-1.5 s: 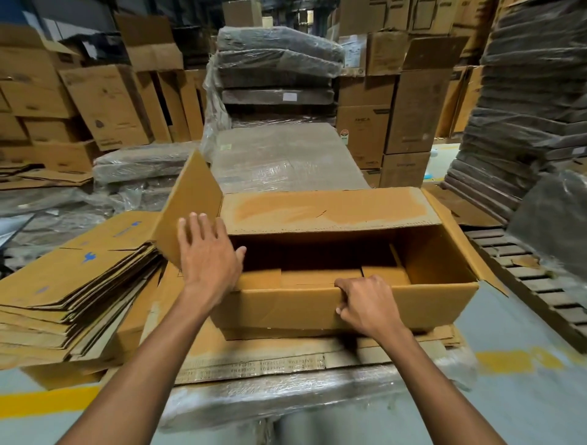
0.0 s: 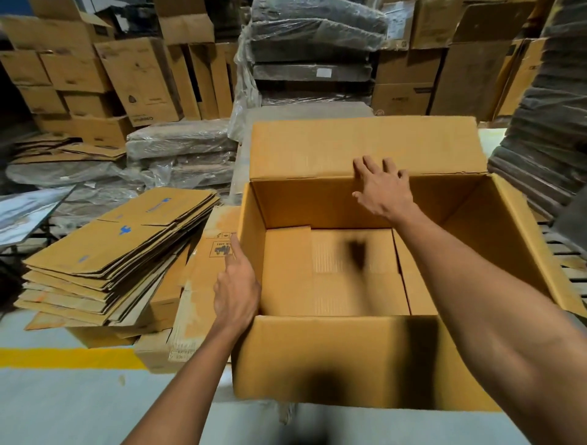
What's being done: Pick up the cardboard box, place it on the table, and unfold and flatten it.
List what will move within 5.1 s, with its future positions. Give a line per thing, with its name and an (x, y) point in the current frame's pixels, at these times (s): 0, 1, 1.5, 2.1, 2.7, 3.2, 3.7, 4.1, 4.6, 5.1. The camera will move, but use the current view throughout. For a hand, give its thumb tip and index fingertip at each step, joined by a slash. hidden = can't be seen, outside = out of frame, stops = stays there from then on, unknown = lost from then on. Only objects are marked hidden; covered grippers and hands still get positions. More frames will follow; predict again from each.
brown boAt cardboard box: (371, 266) (374, 270) (366, 257) (358, 241) (350, 251) (344, 252) (345, 266) (344, 272) (342, 268) (344, 260)
left hand: (250, 278)/(232, 233) (237, 296)/(242, 297) unknown
right hand: (354, 192)/(358, 158) (477, 280)/(483, 265) unknown

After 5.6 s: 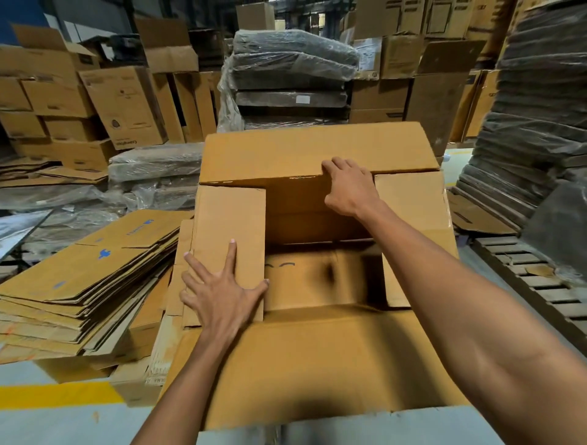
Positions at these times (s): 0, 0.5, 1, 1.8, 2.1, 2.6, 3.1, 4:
brown boAt cardboard box: (316, 257) (315, 248) (332, 253) (344, 241) (349, 244) (343, 230) (337, 239) (326, 243)
left hand: (270, 279)/(229, 239) (270, 264)/(229, 226) (272, 269)/(231, 230) (272, 224)/(232, 201) (265, 218)/(228, 200) (234, 224)/(220, 203) (272, 210)/(287, 189) (303, 149)/(332, 168)
right hand: (332, 198)/(326, 165) (366, 228)/(375, 233) (435, 259)/(441, 225) (374, 280)/(380, 271) (405, 307)/(413, 297) (408, 295)/(402, 295) (407, 169)/(396, 195) (340, 123)/(344, 134)

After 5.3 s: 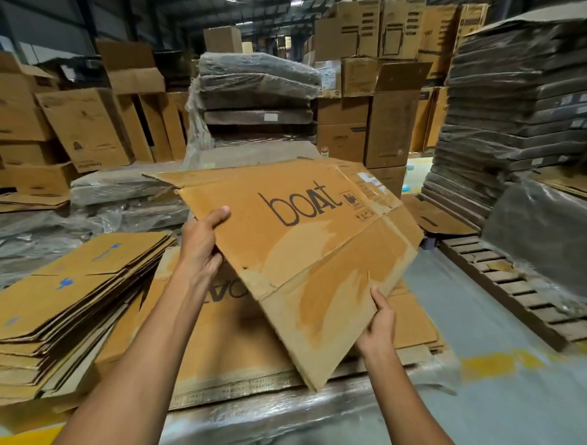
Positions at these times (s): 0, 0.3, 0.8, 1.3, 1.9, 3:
brown boAt cardboard box: (307, 239) (310, 279) (304, 271) (284, 271) (279, 270) (288, 291)
left hand: (230, 213)/(230, 210) (213, 257)/(228, 261) (279, 316)/(285, 319) (188, 299)/(192, 299) (167, 308)/(170, 308) (196, 363)/(197, 359)
right hand: (368, 287)/(356, 283) (338, 325)/(355, 330) (295, 297)/(314, 295) (366, 315)/(358, 322) (378, 290)/(359, 288) (372, 339)/(375, 339)

